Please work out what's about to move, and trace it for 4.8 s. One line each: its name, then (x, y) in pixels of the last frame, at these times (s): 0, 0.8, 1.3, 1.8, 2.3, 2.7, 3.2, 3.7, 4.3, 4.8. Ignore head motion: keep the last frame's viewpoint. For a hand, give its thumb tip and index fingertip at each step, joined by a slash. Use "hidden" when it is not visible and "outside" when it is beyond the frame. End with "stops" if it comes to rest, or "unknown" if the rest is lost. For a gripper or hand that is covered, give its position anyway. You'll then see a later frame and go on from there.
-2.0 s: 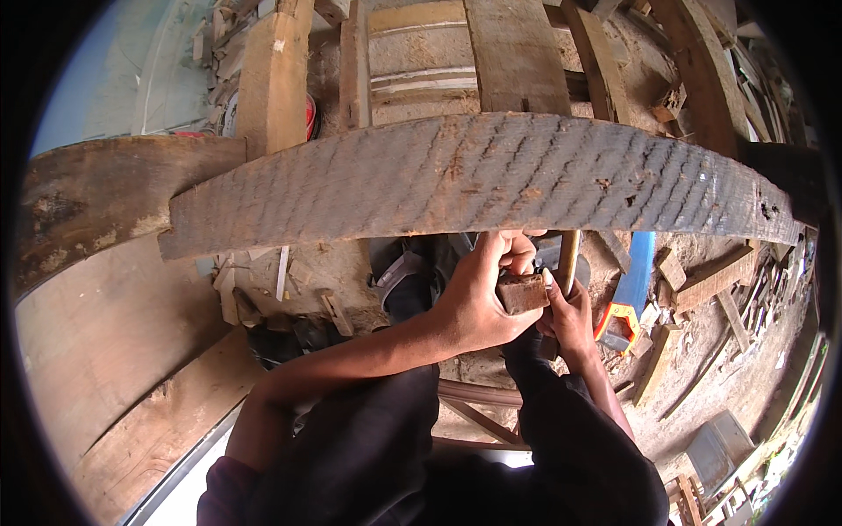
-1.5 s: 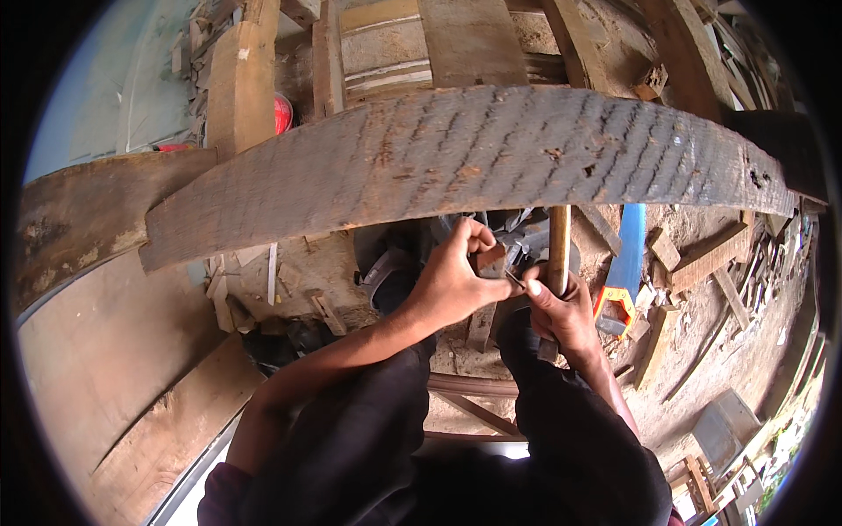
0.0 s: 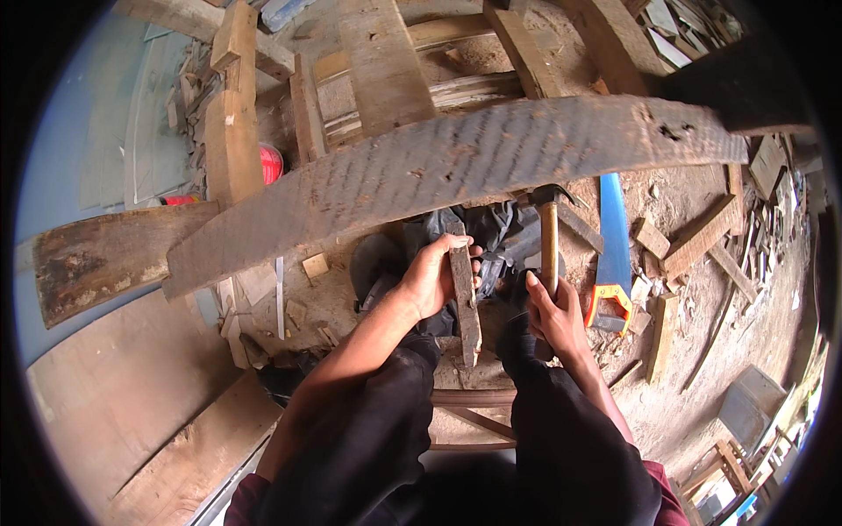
claw hammer with wooden handle: (549, 256) (662, 199) (638, 111) (586, 221) (551, 215) (549, 214) (514, 176) (501, 162) (515, 153) (505, 147)
short dark strip of scrap wood: (463, 289) (362, 288) (360, 213) (435, 150) (443, 150) (446, 153) hidden hidden hidden hidden
small metal nail: hidden (347, 287) (346, 201) hidden hidden hidden hidden hidden hidden hidden
left hand: (458, 233)/(475, 243) (257, 252)/(361, 202) (255, 160)/(359, 153) (479, 133)/(459, 141) (447, 169)/(441, 145) (446, 170)/(432, 148) (441, 165)/(441, 143) (445, 153)/(434, 130) (443, 144)/(437, 120) (440, 152)/(440, 134)
right hand: (531, 276)/(537, 297) (646, 191)/(638, 180) (633, 104)/(604, 115) (577, 234)/(561, 229) (540, 240)/(529, 237) (537, 243)/(534, 239) (510, 208)/(517, 198) (500, 183)/(514, 196) (510, 167)/(528, 182) (492, 164)/(510, 179)

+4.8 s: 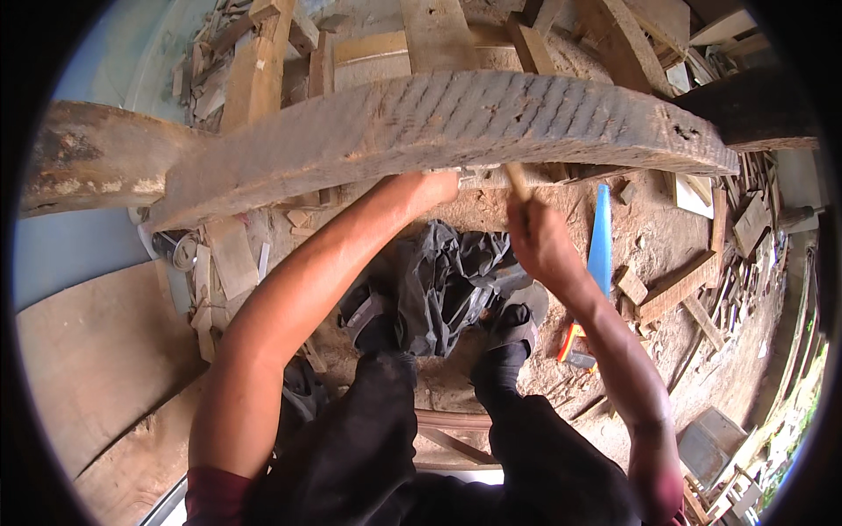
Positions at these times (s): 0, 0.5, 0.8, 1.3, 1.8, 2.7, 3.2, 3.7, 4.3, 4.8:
claw hammer with wooden handle: (520, 187) (537, 183) (545, 180) (539, 183) (550, 246) (500, 259) (463, 307) (572, 271) (532, 281) (534, 280)
short dark strip of scrap wood: hidden hidden hidden hidden (413, 244) (437, 324) (441, 375) (389, 250) (369, 221) (369, 221)
left hand: (451, 178)/(453, 159) (443, 184)/(440, 165) (449, 184)/(444, 161) (450, 180)/(440, 148) (417, 226)/(440, 235) (435, 319)/(453, 345) (425, 392)/(426, 386) (400, 262)/(380, 237) (482, 289)/(483, 281) (469, 296)/(464, 298)
right hand: (505, 201)/(517, 218) (516, 203)/(523, 227) (527, 175)/(524, 216) (523, 182)/(531, 219) (543, 257)/(534, 288) (478, 290)/(462, 299) (463, 362)/(458, 364) (535, 284)/(529, 295) (500, 297)/(495, 304) (509, 302)/(511, 309)

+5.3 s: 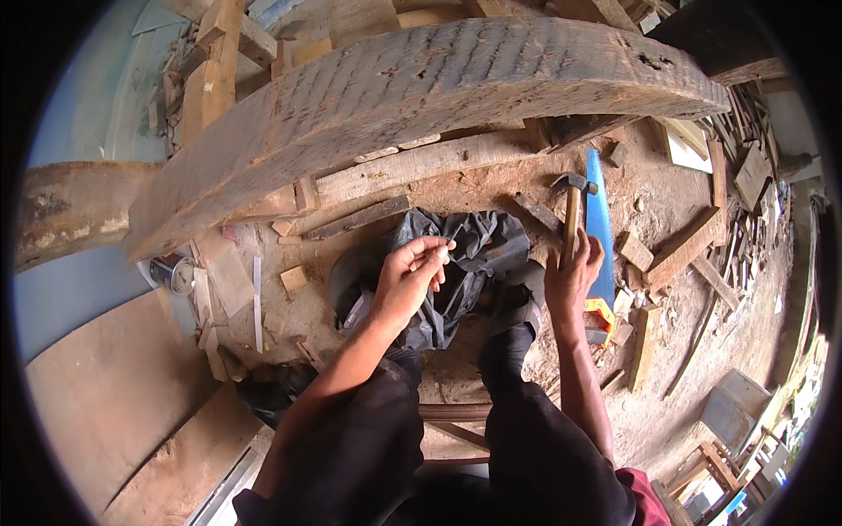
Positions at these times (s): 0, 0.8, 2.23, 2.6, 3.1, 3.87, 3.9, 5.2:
claw hammer with wooden handle: (571, 230) (571, 264) stops
black plastic bag: (458, 267) (458, 267) (426, 238) (353, 224) (244, 259) stops
small metal nail: (445, 254) (519, 226) hidden hidden hidden hidden hidden hidden
left hand: (446, 250)/(454, 251) (510, 224)/(495, 218) (370, 281)/(366, 276) (266, 277)/(271, 277) (176, 333)/(179, 332) (255, 435)/(204, 345) (313, 449)/(276, 365) (586, 101)/(543, 19)
right hand: (557, 250)/(583, 229) (545, 246)/(537, 226) (470, 260)/(484, 253) (417, 259)/(418, 273) (237, 328)/(251, 331) (665, 207)/(649, 202) (644, 220)/(629, 218) (727, 438)/(714, 417)

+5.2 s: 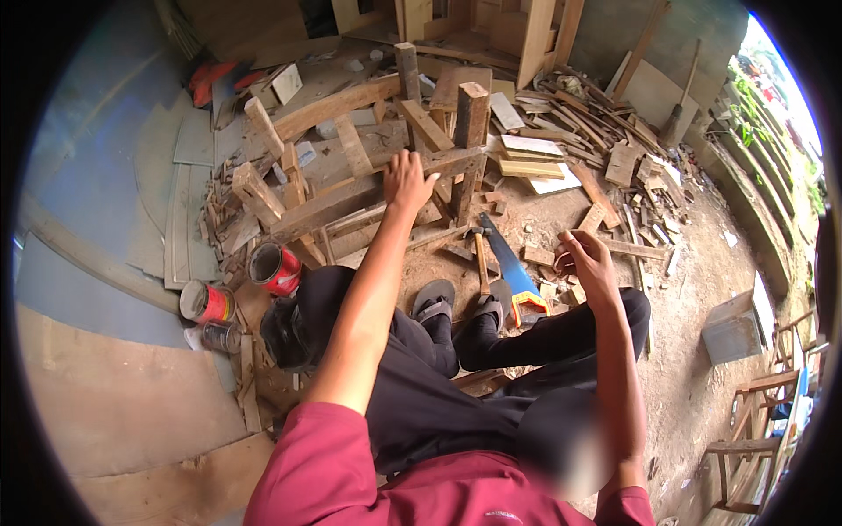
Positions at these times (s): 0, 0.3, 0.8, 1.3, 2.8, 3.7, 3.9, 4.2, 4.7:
claw hammer with wooden handle: (482, 260) (482, 260) (482, 260) (482, 260) (430, 220) (429, 220) (432, 218) (428, 221) hidden
left hand: (436, 177)/(414, 155) (418, 197)/(407, 165) (430, 181)/(419, 155) (445, 159)/(415, 167) (394, 162)/(383, 180) (400, 163)/(391, 178) (355, 174)/(338, 195) (339, 189)/(312, 221) (347, 186)/(319, 219)
right hand: (568, 234)/(560, 240) (586, 217)/(580, 226) (571, 181)/(585, 186) (577, 230)/(584, 239) (431, 205)/(429, 209) (400, 214)/(393, 219) (411, 215)/(404, 223) (407, 221)/(398, 222) (413, 212)/(407, 209)

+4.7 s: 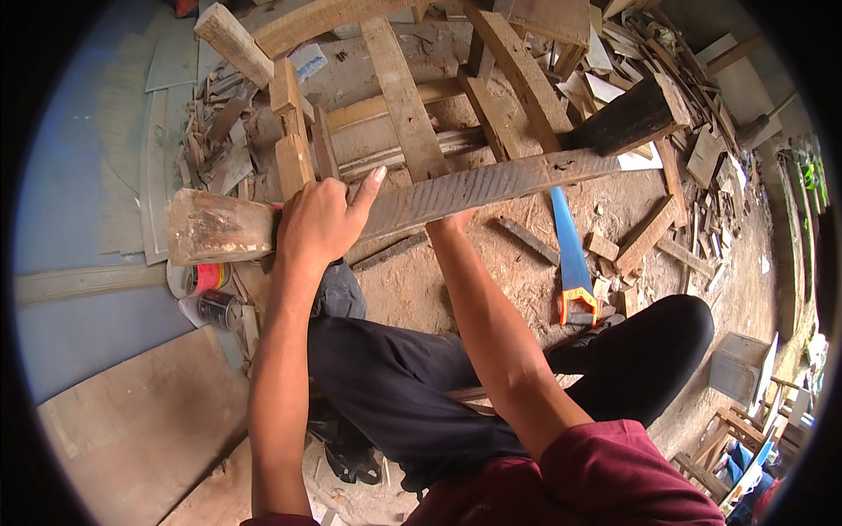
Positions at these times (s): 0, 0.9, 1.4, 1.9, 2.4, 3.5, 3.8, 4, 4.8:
claw hammer with wooden handle: hidden hidden (487, 189) (502, 191) hidden hidden hidden hidden (488, 210)
left hand: (384, 173)/(336, 218) (381, 174)/(342, 211) (360, 169)/(329, 197) (373, 166)/(345, 194) (387, 176)/(344, 227) (373, 164)/(330, 214) (368, 167)/(321, 213) (369, 162)/(324, 207) (352, 167)/(320, 200)
right hand: (469, 174)/(460, 168) (471, 181)/(461, 173) (444, 181)/(449, 183) (432, 205)/(440, 175) (408, 231)/(414, 211) (389, 182)/(400, 157) (386, 171)/(395, 141) (388, 173)/(394, 138) (398, 225)/(412, 217)

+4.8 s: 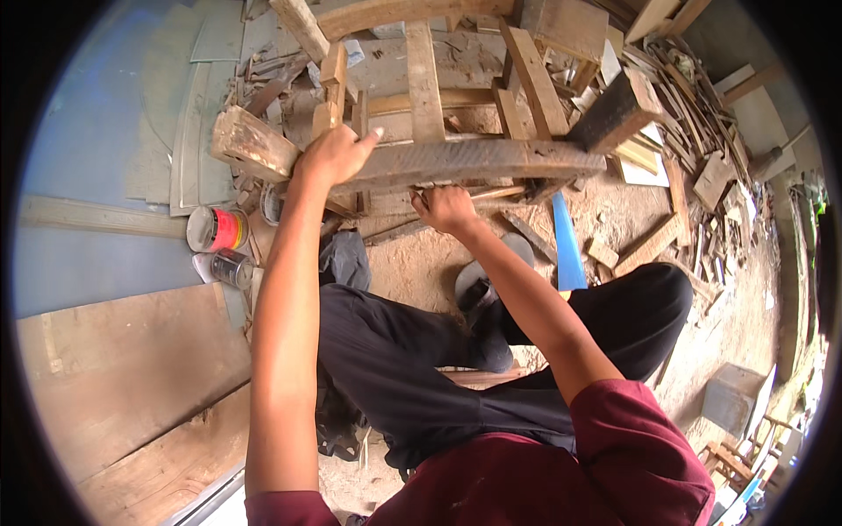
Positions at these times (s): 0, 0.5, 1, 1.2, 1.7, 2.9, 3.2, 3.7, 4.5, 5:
claw hammer with wooden handle: (493, 193) (511, 191) (501, 185) (497, 187) hidden (514, 207) (514, 200) (513, 195) (510, 193) (493, 188)
left hand: (376, 136)/(345, 162) (380, 155)/(339, 172) (384, 175)/(350, 184) (385, 182)/(355, 188) (379, 154)/(342, 177) (383, 144)/(335, 167) (379, 141)/(335, 163) (375, 141)/(340, 157) (367, 142)/(337, 157) (369, 143)/(339, 158)
right hand: (410, 201)/(425, 198) (421, 217)/(443, 218) (421, 204)/(419, 189) (422, 207)/(420, 191) (416, 193)/(415, 171) (496, 226)/(508, 213) (503, 200)/(500, 210) (507, 191)/(499, 202) (505, 190)/(491, 201) (508, 178)/(499, 174)

